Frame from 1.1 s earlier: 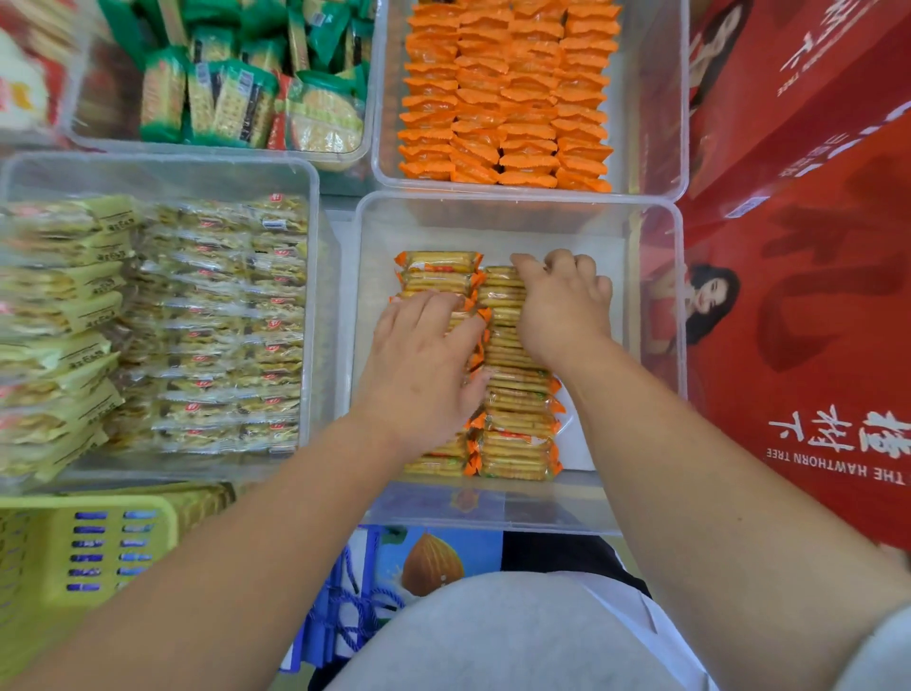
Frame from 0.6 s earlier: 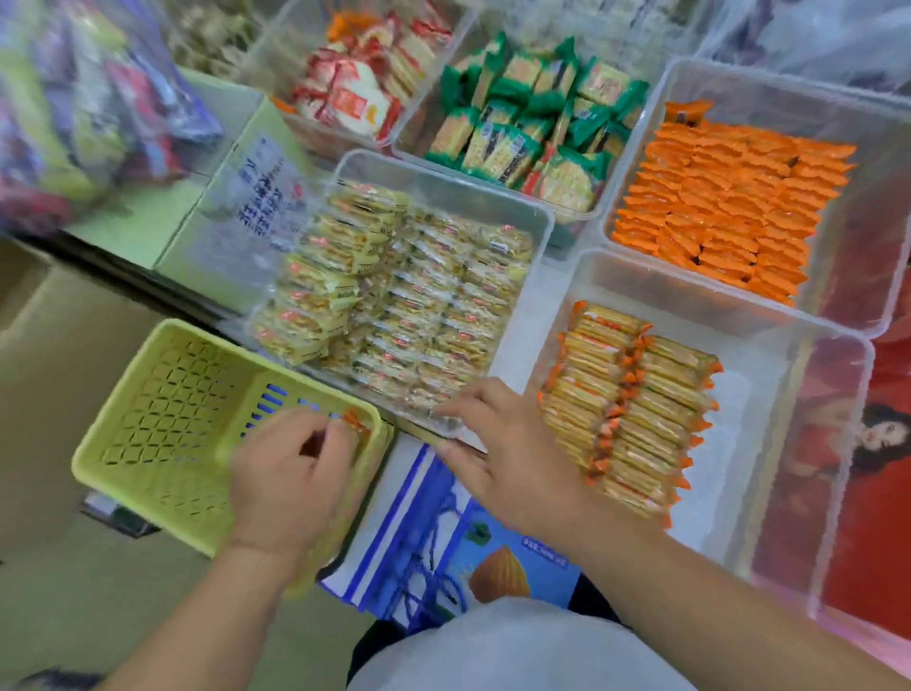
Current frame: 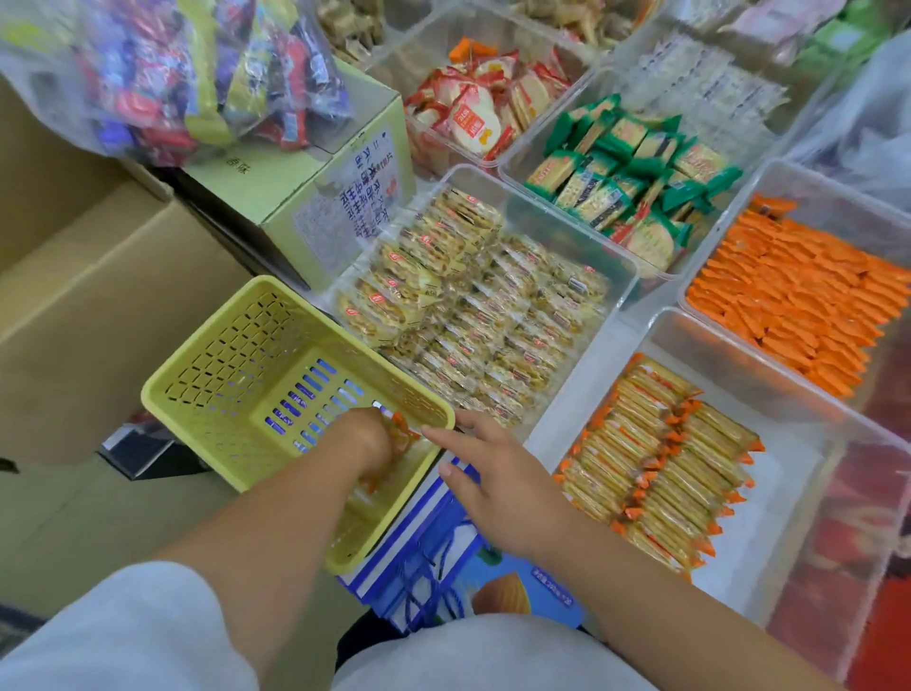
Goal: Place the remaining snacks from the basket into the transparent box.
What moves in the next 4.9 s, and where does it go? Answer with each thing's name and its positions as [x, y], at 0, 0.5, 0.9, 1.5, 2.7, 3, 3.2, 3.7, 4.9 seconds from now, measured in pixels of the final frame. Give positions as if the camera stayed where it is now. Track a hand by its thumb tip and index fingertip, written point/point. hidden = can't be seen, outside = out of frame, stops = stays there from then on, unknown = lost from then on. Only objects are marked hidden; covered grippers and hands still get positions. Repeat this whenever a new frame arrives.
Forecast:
orange-ended yellow snack packet: [394, 432] [383, 435] [498, 396] [790, 439] [729, 417] stops
left hand: [385, 454]/[369, 433] [391, 436]/[378, 435] [524, 431]/[518, 377] [732, 457]/[729, 405] [687, 476]/[690, 432] [633, 462]/[637, 390] [612, 480]/[616, 393] [610, 478]/[611, 395] [636, 480]/[639, 397]
right hand: [442, 464]/[421, 426] [473, 453]/[460, 412] [561, 416]/[531, 384] [784, 459]/[791, 440] [728, 405]/[764, 437] [728, 405]/[742, 438] [734, 432]/[774, 439] [708, 469]/[767, 485] [737, 511]/[750, 500]

